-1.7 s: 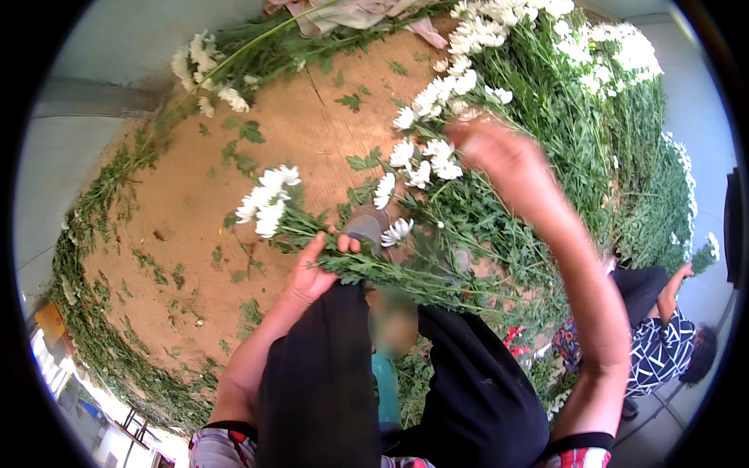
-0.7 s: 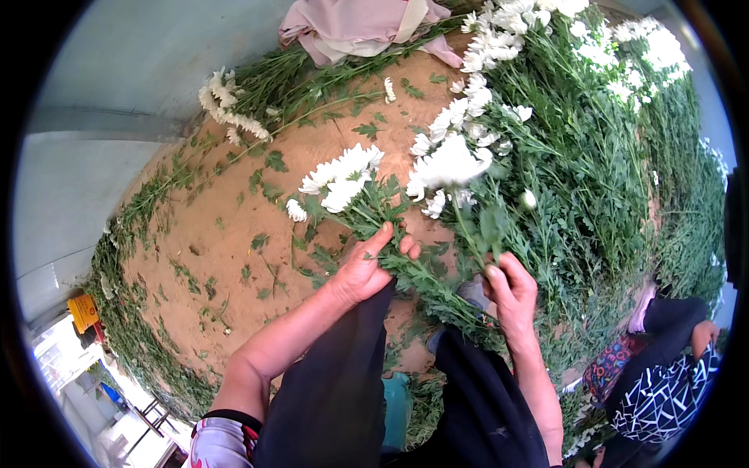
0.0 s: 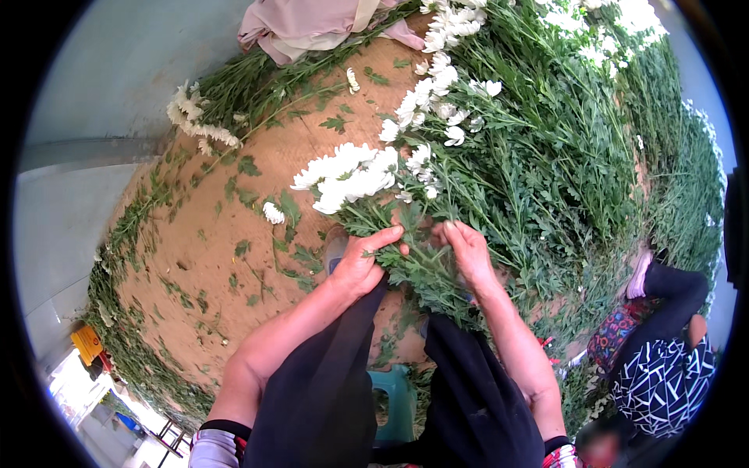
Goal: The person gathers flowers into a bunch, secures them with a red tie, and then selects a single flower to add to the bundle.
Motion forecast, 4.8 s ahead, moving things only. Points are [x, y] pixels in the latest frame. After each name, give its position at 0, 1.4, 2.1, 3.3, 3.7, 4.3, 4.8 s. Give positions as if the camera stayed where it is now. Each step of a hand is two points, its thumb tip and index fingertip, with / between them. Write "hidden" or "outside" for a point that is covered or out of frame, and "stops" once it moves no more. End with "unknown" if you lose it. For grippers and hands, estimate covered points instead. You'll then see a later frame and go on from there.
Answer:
bunch of white chrysanthemums: [377, 225] [376, 216] [385, 214] [391, 212] [382, 215] [364, 225] [367, 219]
single white chrysanthemum stem: [442, 211] [410, 223] [438, 218] [441, 205] [392, 226] hidden hidden
single white chrysanthemum stem: hidden hidden hidden hidden hidden [467, 197] [391, 219]
left hand: [397, 230]/[398, 221] [393, 233]/[401, 211] [400, 230]/[409, 211] [411, 243]/[422, 236] [400, 244]/[415, 234] [380, 231]/[394, 233] [391, 231]/[401, 221]
right hand: [444, 234]/[445, 241] [441, 280]/[443, 263] [452, 268]/[450, 261] [448, 270]/[448, 261] [422, 278]/[424, 262] [480, 226]/[477, 219] [414, 249]/[414, 234]

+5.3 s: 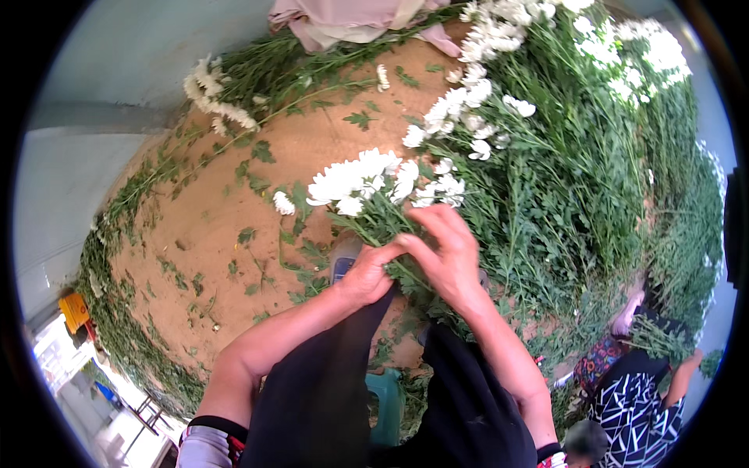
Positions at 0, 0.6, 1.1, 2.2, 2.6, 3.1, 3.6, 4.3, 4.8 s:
bunch of white chrysanthemums: [386, 228] [358, 231] [367, 224] [141, 237] hidden outside outside outside outside
left hand: [403, 242]/[411, 228] [366, 238]/[373, 234] [384, 239]/[397, 230] unknown
right hand: [407, 239]/[415, 222] [510, 215]/[530, 194] [443, 269]/[441, 243] [502, 266]/[507, 255] outside/[507, 464] outside outside outside outside

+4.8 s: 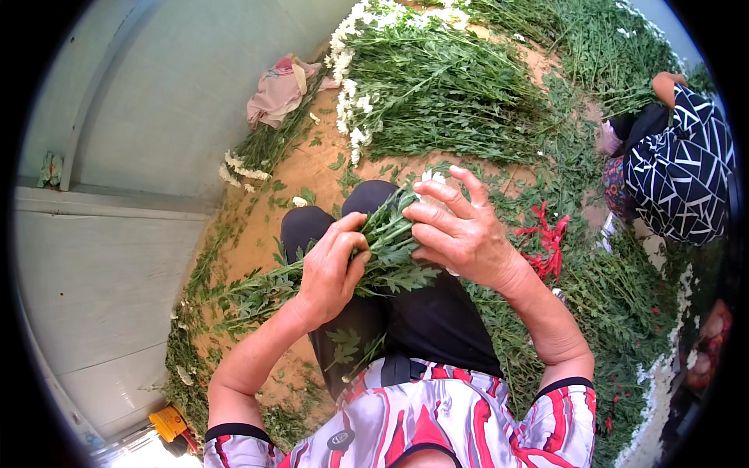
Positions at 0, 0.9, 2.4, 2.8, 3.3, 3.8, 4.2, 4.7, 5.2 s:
bunch of white chrysanthemums: [374, 248] [374, 249] [409, 225] [373, 240] [232, 215] [247, 233] [245, 233] [243, 239] [245, 228]
single white chrysanthemum stem: hidden hidden hidden hidden hidden hidden [404, 129] [409, 138] [423, 67]
left hand: [365, 256]/[362, 243] [359, 274]/[374, 232] [389, 258]/[391, 208] [351, 295]/[342, 244] [253, 242]/[249, 235] [269, 251]/[264, 249] [267, 251]/[262, 248] [267, 254]/[264, 253] [265, 245]/[263, 241]
right hand: [424, 254]/[424, 233] [473, 245]/[485, 178] [386, 261]/[396, 221] [387, 262]/[375, 227] [418, 168]/[417, 165] [392, 127]/[384, 121] [391, 137]/[397, 133] [403, 148]/[403, 140] [410, 74]/[410, 69]

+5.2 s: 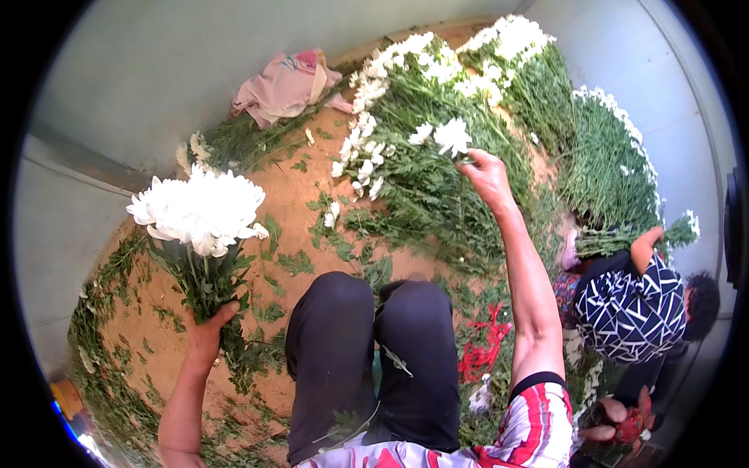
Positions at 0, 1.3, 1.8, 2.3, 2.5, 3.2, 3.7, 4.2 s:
bunch of white chrysanthemums: [206, 271] [238, 253] [136, 272] [209, 242] [238, 249] [338, 299] [335, 296] [347, 320]
single white chrysanthemum stem: [474, 161] [524, 129] [287, 361] [491, 423] [427, 409] [404, 339] hidden hidden
left hand: [233, 306]/[225, 293] [263, 317]/[254, 289] [178, 344]/[184, 320] [221, 307]/[203, 288] [234, 311]/[210, 288] [347, 365]/[318, 330] [337, 363]/[334, 341] [323, 362]/[320, 347]
right hand: [458, 161]/[457, 153] [509, 135]/[512, 124] [285, 351]/[263, 335] [490, 413]/[490, 405] [445, 388]/[439, 381] [386, 350]/[379, 340] [356, 377]/[359, 370] [553, 384]/[543, 294]

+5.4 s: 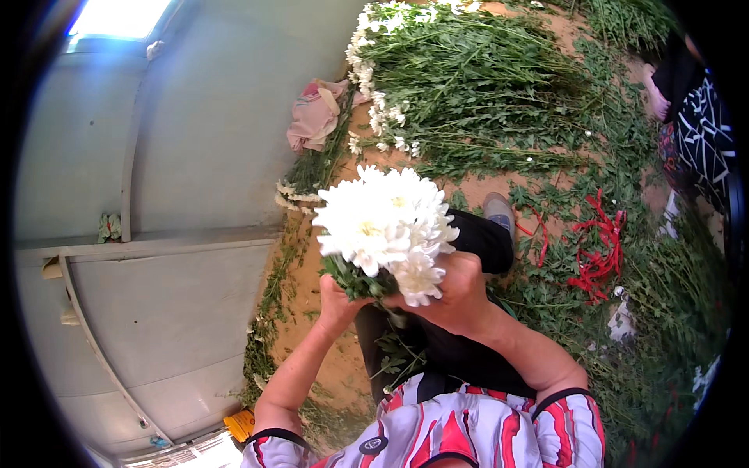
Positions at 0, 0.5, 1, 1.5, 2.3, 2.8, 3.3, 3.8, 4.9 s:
bunch of white chrysanthemums: [374, 248] [352, 266] [337, 314] [292, 287] [317, 270] [316, 277] [315, 278] [278, 280] [445, 237]
red ribbon tie: hidden hidden hidden hidden [581, 284] [581, 284] [572, 280] [480, 219] [474, 274]
left hand: [379, 289]/[368, 268] [359, 296]/[357, 282] [334, 351]/[333, 335] [311, 328]/[312, 322] [335, 315]/[329, 310] [332, 320]/[330, 316] [330, 322]/[330, 314] [301, 331]/[312, 317] [438, 291]/[445, 268]
right hand: [399, 290]/[408, 275] [387, 296]/[398, 282] [371, 335]/[370, 321] [527, 272]/[526, 274] [583, 288]/[587, 287] [604, 277]/[609, 271] [581, 257]/[580, 255] [543, 212]/[535, 209] [477, 285]/[476, 254]

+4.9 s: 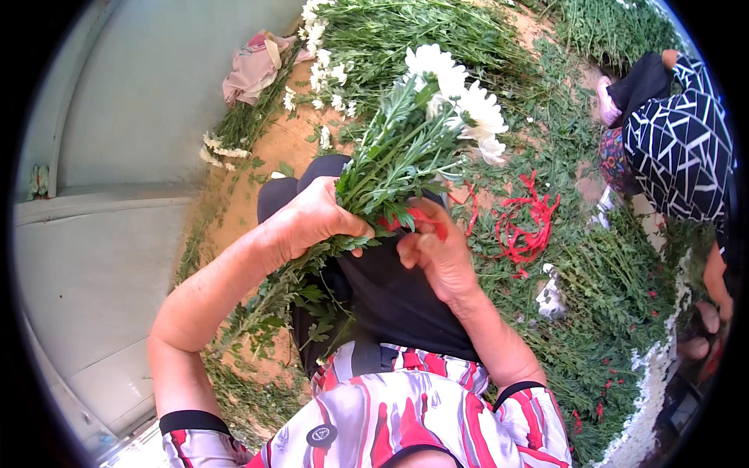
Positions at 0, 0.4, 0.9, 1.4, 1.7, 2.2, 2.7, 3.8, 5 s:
bunch of white chrysanthemums: [386, 175] [384, 170] [319, 155] [349, 204] [339, 212] [309, 236] [304, 242] [312, 250] [312, 250]
red ribbon tie: [412, 221] [413, 220] [354, 203] [347, 217] [343, 225] [336, 237] [329, 267] [316, 242] [323, 237]
left hand: [375, 234]/[383, 211] [377, 236]/[383, 215] [329, 215]/[329, 195] [316, 239]/[311, 196] [319, 234]/[317, 214] [335, 240]/[327, 219] [323, 250]/[319, 243] [316, 232]/[322, 236] [315, 230]/[306, 228]
right hand: [417, 231]/[414, 202] [386, 230]/[388, 220] [464, 215]/[470, 190] [353, 257]/[360, 256] [318, 270]/[325, 265] [299, 209]/[307, 197] [300, 208]/[299, 202] [320, 238]/[318, 224] [332, 230]/[327, 218]

